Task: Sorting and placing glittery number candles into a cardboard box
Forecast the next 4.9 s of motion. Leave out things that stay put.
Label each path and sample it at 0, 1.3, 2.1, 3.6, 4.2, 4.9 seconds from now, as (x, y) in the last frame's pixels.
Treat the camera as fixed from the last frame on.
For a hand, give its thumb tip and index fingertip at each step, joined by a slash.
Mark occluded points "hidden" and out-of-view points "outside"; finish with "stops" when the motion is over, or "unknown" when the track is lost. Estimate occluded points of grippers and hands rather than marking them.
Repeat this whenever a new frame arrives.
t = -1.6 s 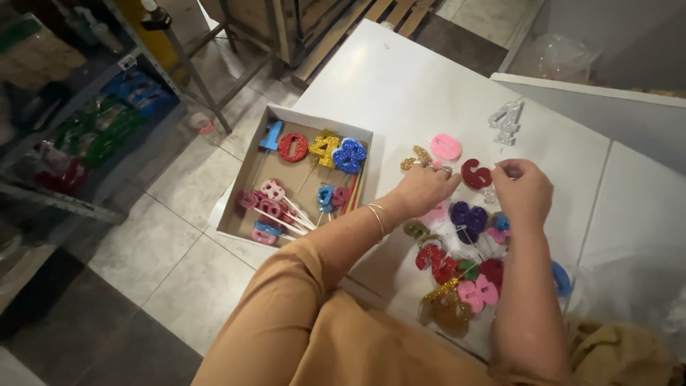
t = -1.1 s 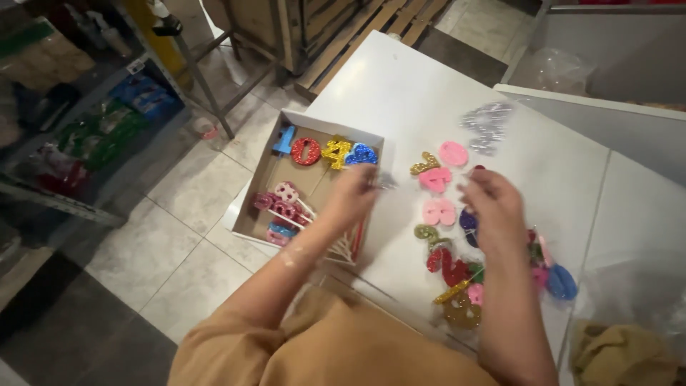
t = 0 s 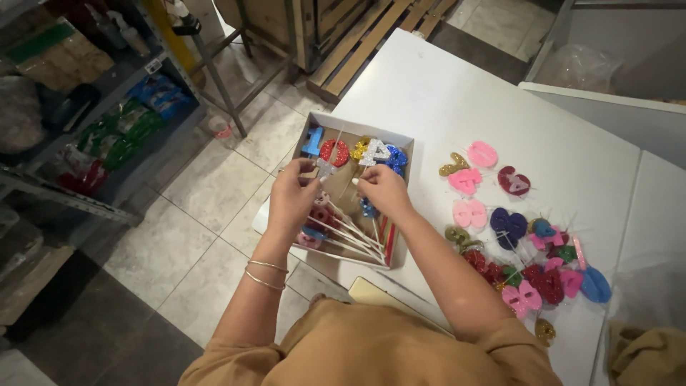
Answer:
large silver glitter number 4 candle: (374, 153) (362, 147) (379, 158) stops
silver glitter number 1 candle: (325, 168) (336, 141) (327, 147) (329, 153) stops
shallow cardboard box: (348, 191) (346, 193) (365, 199) (373, 200) stops
gold glitter number 1 candle: hidden hidden hidden (496, 287) (422, 184) (342, 155)
left hand: (320, 182)/(314, 162) (303, 170)/(291, 153) (310, 208)/(306, 185) (428, 255)/(436, 240) (444, 232)/(439, 227) (328, 190)/(325, 193)
right hand: (358, 184)/(359, 182) (350, 180)/(352, 177) (322, 191)/(326, 187) (543, 266)/(531, 262) (443, 243)/(452, 234) (478, 279)/(477, 266)

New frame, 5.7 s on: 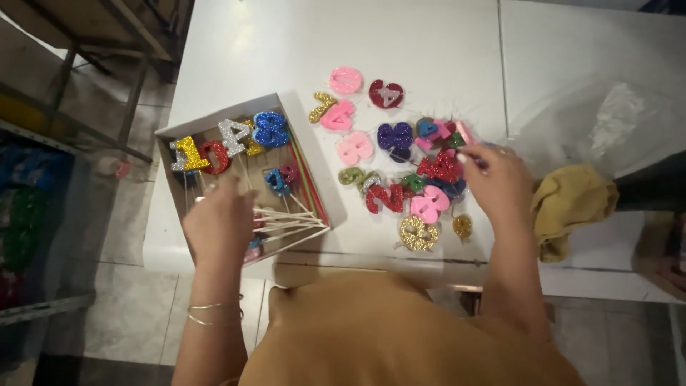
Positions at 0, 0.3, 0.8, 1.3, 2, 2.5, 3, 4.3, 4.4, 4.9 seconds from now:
red glitter number 4 candle: (441, 166) (427, 163) (399, 157) (364, 149) (209, 150) (209, 147) (210, 147) (222, 157) stops
red glitter number 2 candle: (385, 198) (385, 198) (385, 198) (385, 198) (385, 198) (385, 197) (382, 197) (266, 136) (224, 134) (211, 144)
left hand: (254, 199)/(236, 190) (290, 211)/(283, 201) (335, 208)/(341, 209) (356, 211)/(358, 204) (231, 188)/(229, 182) (233, 185)/(231, 181) (234, 186)/(235, 182) (286, 192)/(282, 187) (251, 187)/(248, 180) (232, 178)/(221, 176)
right hand: (463, 160)/(461, 152) (409, 163)/(417, 162) (415, 162)/(414, 150) (388, 188)/(389, 183) (406, 212)/(397, 204) (399, 213)/(394, 199) (388, 212)/(388, 189) (337, 186)/(347, 150) (351, 196)/(356, 163) (479, 187)/(486, 172)

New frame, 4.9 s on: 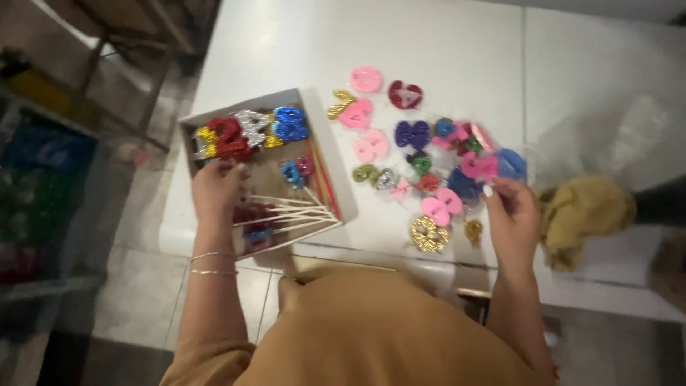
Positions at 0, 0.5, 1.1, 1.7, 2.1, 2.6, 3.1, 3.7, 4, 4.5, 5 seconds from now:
large bright pink number 8 candle: (441, 207) (443, 204) (431, 204) (436, 191) (401, 173) (349, 184) (275, 145) (242, 145) (267, 127) (286, 120) (286, 122)
left hand: (244, 169)/(234, 167) (242, 168)/(232, 168) (322, 198)/(321, 188) (338, 213)/(338, 203) (347, 203)/(344, 175) (318, 200)/(319, 192) (258, 178)/(262, 179) (238, 177)/(241, 177) (262, 152)/(262, 158) (294, 146)/(282, 150) (288, 162)/(282, 157)
right hand: (488, 192)/(496, 178) (450, 206)/(475, 198) (443, 201)/(459, 197) (449, 212)/(445, 176) (414, 193)/(418, 143) (369, 193)/(353, 160) (378, 192)/(369, 155) (425, 205)/(417, 179) (423, 205)/(413, 182) (440, 210)/(431, 191) (538, 187)/(541, 169)

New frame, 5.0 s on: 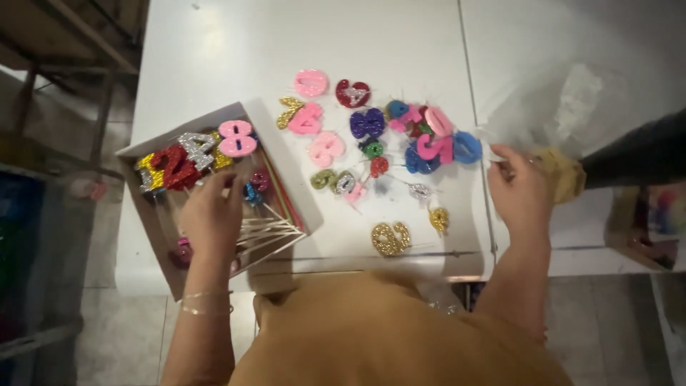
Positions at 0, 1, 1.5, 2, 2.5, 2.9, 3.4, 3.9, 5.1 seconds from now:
hot pink number 2 candle: (435, 149) (450, 129) (276, 180) (169, 167) (164, 161) (165, 166) stops
large pale pink number 0 candle: (437, 121) (437, 121) (437, 121) (437, 121) (437, 121) (437, 121) (437, 123) (444, 112) (287, 232)
left hand: (243, 181)/(235, 177) (289, 223)/(296, 209) (278, 241)/(275, 230) (202, 206)/(195, 201) (191, 197)/(187, 191) (192, 209)/(184, 198) (205, 208)/(195, 200) (253, 226)/(250, 210) (235, 250)/(238, 241)
right hand: (493, 169)/(494, 151) (458, 162)/(465, 152) (281, 223)/(285, 192) (323, 227)/(319, 207) (378, 207)/(377, 193) (454, 163)/(461, 152) (443, 138)/(465, 105) (442, 133)/(466, 102) (308, 239)/(276, 220)

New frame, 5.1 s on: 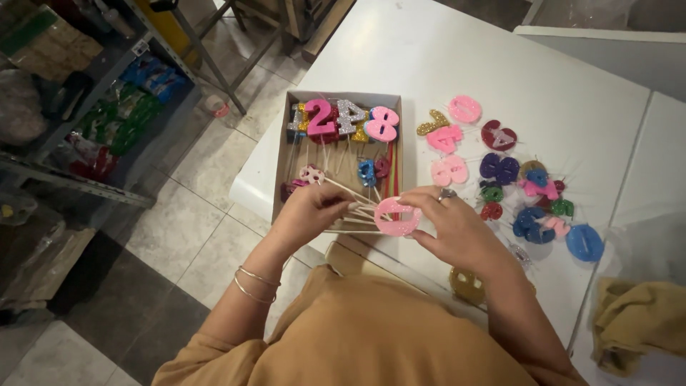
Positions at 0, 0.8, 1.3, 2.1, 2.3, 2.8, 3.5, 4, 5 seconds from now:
large pale pink number 0 candle: (397, 217) (378, 165) (382, 184) (387, 180) stops
hot pink number 1 candle: (539, 188) (539, 188) (539, 188) (539, 188) (539, 188) (534, 189) (531, 143) (447, 146) (336, 143)
small blue glitter number 4 candle: (537, 177) (537, 177) (537, 177) (537, 177) (537, 177) (537, 177) (514, 141) (421, 145) (311, 146)
left hand: (353, 206)/(357, 201) (342, 168)/(343, 166) (347, 177)/(345, 172) (357, 180)/(356, 167) (355, 184)/(353, 173) (361, 189)/(359, 177) (439, 215)/(444, 202) (420, 198)/(424, 196) (324, 166)/(323, 165)
right hand: (414, 232)/(402, 201) (459, 240)/(461, 211) (482, 243)/(480, 218) (552, 204)/(563, 173) (572, 197)/(565, 166) (569, 199)/(556, 186) (514, 189)/(527, 169) (421, 184)/(432, 177) (323, 186)/(329, 176)

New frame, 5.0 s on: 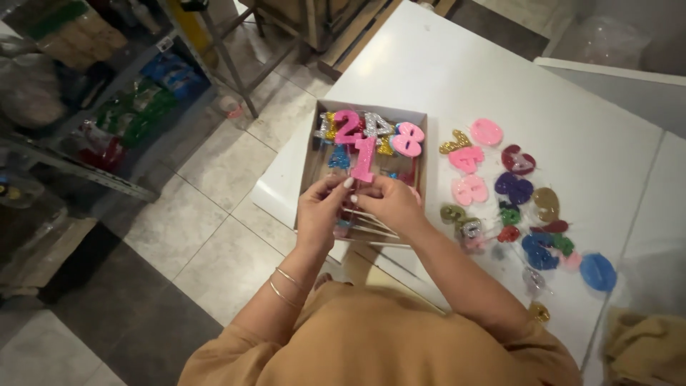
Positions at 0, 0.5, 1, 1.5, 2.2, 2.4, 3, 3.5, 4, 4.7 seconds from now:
large pale pink number 0 candle: (414, 195) (414, 195) (414, 195) (414, 195) (404, 202) (401, 205) (362, 174) (376, 179) (396, 144) (380, 135)
hot pink number 1 candle: (364, 159) (317, 134) stops
small blue glitter number 4 candle: (339, 159) (295, 150) (303, 149) (332, 151) (453, 167) (452, 186) (397, 197) (397, 203) stops
left hand: (351, 180)/(349, 178) (306, 168)/(305, 169) (313, 169)/(311, 168) (347, 175)/(344, 172) (366, 197)/(372, 195) (363, 199)/(370, 199) (337, 198)/(336, 193) (346, 199)/(347, 194) (372, 167)/(369, 161) (380, 170)/(366, 161)
right hand: (349, 199)/(354, 190) (314, 159)/(312, 155) (334, 177)/(328, 166) (432, 208)/(430, 194) (449, 212)/(449, 204) (452, 224)/(454, 214) (410, 234)/(421, 232) (415, 218)/(417, 210) (458, 245)/(460, 233) (471, 252)/(473, 241)

